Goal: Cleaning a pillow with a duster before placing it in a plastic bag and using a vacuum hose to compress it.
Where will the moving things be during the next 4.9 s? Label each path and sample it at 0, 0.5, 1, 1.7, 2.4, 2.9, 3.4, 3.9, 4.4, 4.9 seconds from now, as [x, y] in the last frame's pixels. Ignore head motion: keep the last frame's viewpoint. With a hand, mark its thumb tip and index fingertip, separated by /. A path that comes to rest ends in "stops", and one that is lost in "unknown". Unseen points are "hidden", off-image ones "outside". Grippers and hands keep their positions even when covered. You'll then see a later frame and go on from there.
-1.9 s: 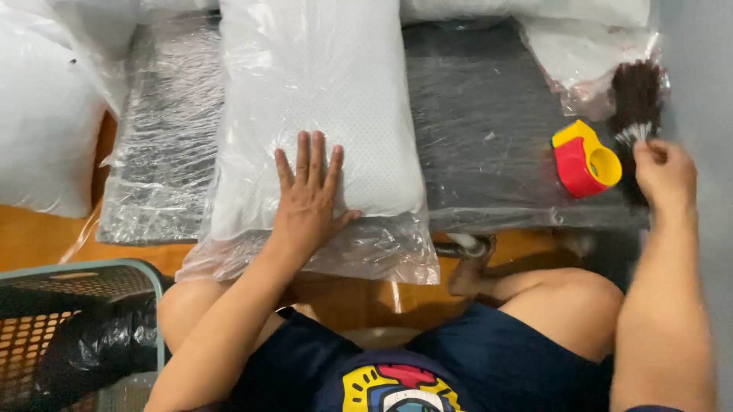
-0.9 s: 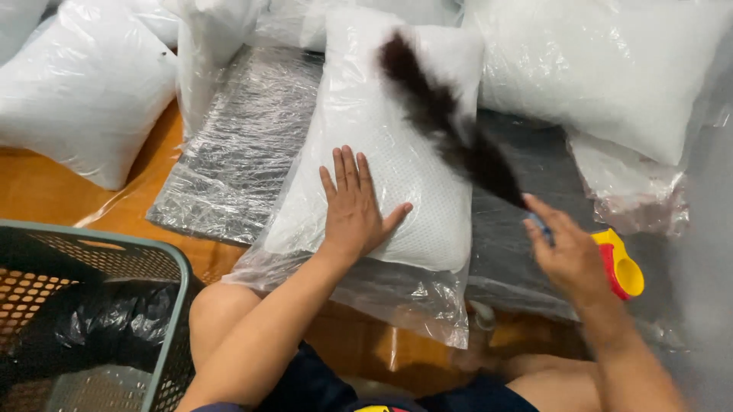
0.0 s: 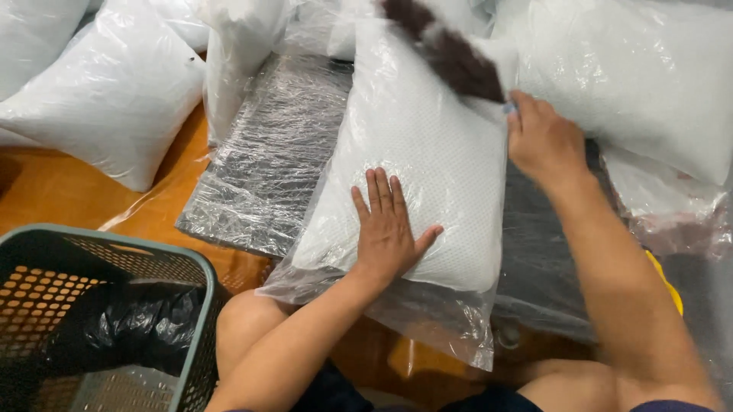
feather duster with blue handle: [449, 55] [489, 128] [463, 169] [387, 242] [365, 165] [491, 56] [497, 91] [404, 251] [424, 353] [507, 144]
left hand: [444, 228]/[393, 179] [392, 189]/[365, 162] [263, 139]/[285, 147] [250, 136]/[276, 150] [445, 265]/[419, 213] [453, 266]/[428, 213] [453, 266]/[427, 211] [310, 160]/[302, 141] [303, 155]/[307, 153] [375, 185]/[337, 170]
right hand: [512, 117]/[517, 95] [544, 222]/[541, 204] [534, 284]/[533, 253] [512, 280]/[513, 246] [501, 247]/[501, 223] [524, 90]/[529, 65] [543, 175]/[548, 162] [500, 302]/[503, 295] [516, 339]/[522, 327] [525, 236]/[529, 248]

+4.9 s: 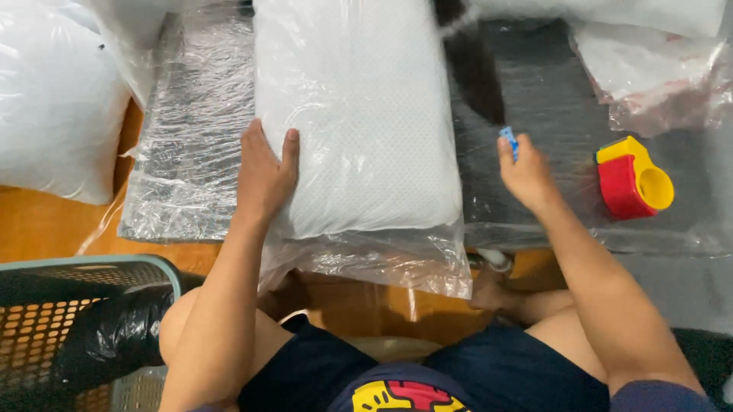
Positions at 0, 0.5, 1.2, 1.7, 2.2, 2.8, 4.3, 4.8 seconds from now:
white pillow in clear plastic bag: [355, 101] [355, 101] [357, 93] [413, 93] [368, 132] [370, 127] [362, 136] [362, 136]
feather duster with blue handle: [464, 34] [466, 14] [482, 7] outside outside outside [337, 262] [436, 174]
left hand: [294, 131]/[259, 124] [295, 135]/[264, 130] [303, 145]/[267, 151] [299, 124]/[305, 124] [277, 126]/[272, 141] [284, 107]/[250, 88] [175, 152]/[179, 120] [83, 149]/[123, 134]
right hand: [504, 141]/[512, 153] [498, 105]/[507, 121] [453, 142]/[457, 158] [562, 106]/[541, 102] [487, 108]/[493, 116] [484, 142]/[493, 157] [475, 281]/[473, 252] [539, 272]/[545, 258]

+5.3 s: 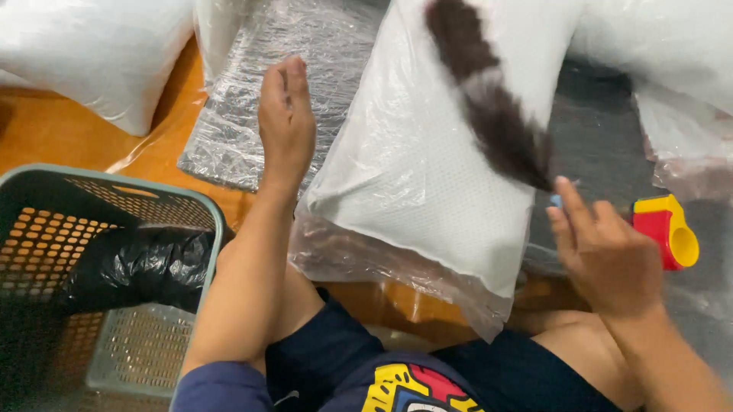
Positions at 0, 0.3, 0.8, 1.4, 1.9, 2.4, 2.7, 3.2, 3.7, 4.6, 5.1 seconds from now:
white pillow in clear plastic bag: [447, 132] [447, 132] [462, 131] [455, 121] [446, 128] [456, 124] stops
feather duster with blue handle: [493, 103] [428, 83] [597, 78] [422, 216] [431, 215] [522, 81] [617, 10] [408, 88] [456, 16] [455, 50] [447, 258]
left hand: [297, 69]/[307, 71] [348, 85]/[342, 76] [402, 137]/[358, 125] [401, 127]/[362, 121] [398, 137]/[364, 121] [491, 233]/[495, 168] [496, 236]/[502, 180] [490, 239]/[500, 186] [491, 239]/[500, 185] [447, 148]/[425, 90] [329, 77]/[329, 75]
right hand: [563, 207]/[569, 180] [554, 117]/[557, 93] [585, 171]/[583, 179] [522, 246]/[530, 252] [526, 232]/[540, 235] [580, 187]/[591, 162] [640, 114]/[656, 91] [557, 62]/[564, 36] [597, 32]/[614, 6] [553, 148]/[560, 120] [606, 303]/[590, 280]

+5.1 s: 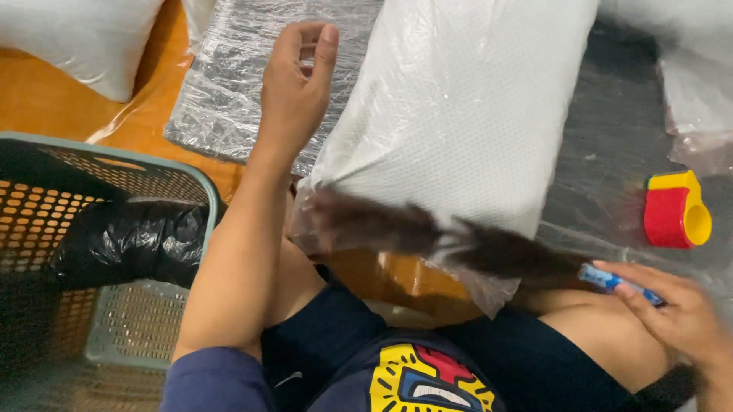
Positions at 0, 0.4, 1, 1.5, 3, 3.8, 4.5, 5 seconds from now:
white pillow in clear plastic bag: [458, 97] [458, 97] [481, 95] [481, 89] [489, 89] [479, 98] [467, 102] [471, 99]
feather duster with blue handle: [452, 238] [471, 194] [530, 11] outside [649, 54] outside outside outside
left hand: [333, 37]/[331, 33] [353, 49]/[340, 65] [400, 107]/[374, 95] [387, 95]/[360, 91] [406, 86]/[372, 88] [394, 91]/[376, 102] [389, 95]/[362, 106] [413, 95]/[380, 90]
right hand: [618, 289]/[603, 265] [586, 268]/[587, 249] [631, 126]/[652, 123] [646, 82]/[664, 63] [601, 172]/[602, 165] outside [667, 232]/[654, 221] [540, 157]/[529, 150]

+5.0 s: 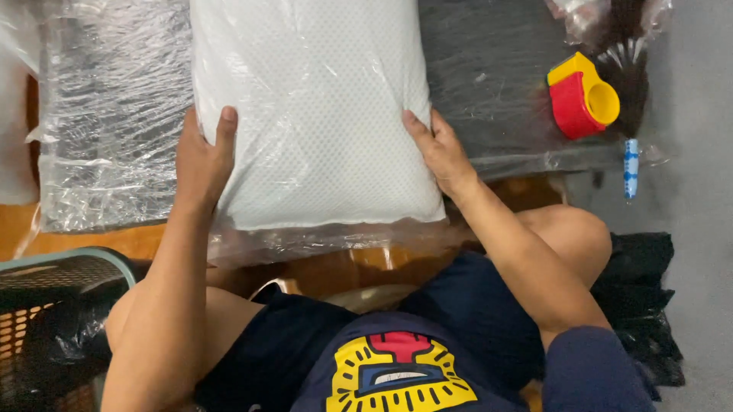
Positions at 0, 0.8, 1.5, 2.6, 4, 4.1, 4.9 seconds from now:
white pillow in clear plastic bag: [315, 80] [347, 45] [349, 41] [320, 54] [298, 58] [297, 54] [274, 59]
feather duster with blue handle: [626, 63] [626, 63] [626, 63] [626, 63] outside outside [252, 139]
left hand: [235, 105]/[217, 108] [255, 90]/[214, 98] [285, 118]/[293, 93] [263, 108]/[215, 87] [289, 276]/[310, 273] [288, 275]/[311, 273] [340, 307]/[339, 327]
right hand: [406, 113]/[403, 106] [428, 82]/[454, 96] [349, 98]/[381, 34] [393, 152]/[437, 115] [640, 120]/[661, 94] [563, 133]/[578, 98] [434, 129]/[420, 98]

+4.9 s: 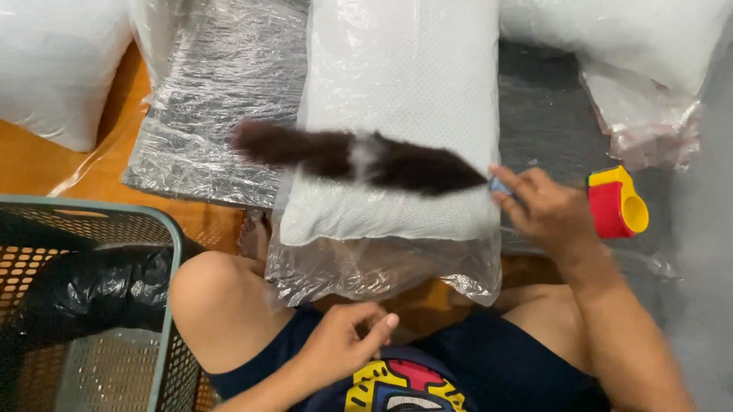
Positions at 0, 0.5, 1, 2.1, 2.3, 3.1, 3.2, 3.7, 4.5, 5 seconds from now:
white pillow in clear plastic bag: [401, 103] [401, 103] [401, 103] [401, 103] [401, 103] [401, 103] [401, 103] [401, 103] [401, 103] [403, 118]
feather duster with blue handle: [372, 160] [375, 96] outside [434, 236] [445, 231] [527, 36] [504, 13] [619, 27] [663, 162] [663, 162]
left hand: [391, 322]/[383, 342] [437, 236]/[418, 173] [434, 237]/[413, 177] [253, 114]/[260, 108] [264, 111]/[268, 108] [389, 184]/[324, 133] [390, 187]/[325, 135] [378, 182]/[316, 136] [335, 135]/[284, 138] [339, 128]/[321, 142]
right hand: [500, 192]/[496, 165] [503, 112]/[500, 88] outside [524, 265]/[531, 259] [539, 264]/[546, 248] [534, 139]/[540, 143] [524, 117]/[529, 108] [624, 108]/[632, 100] [643, 218]/[641, 214] [474, 159]/[467, 160]

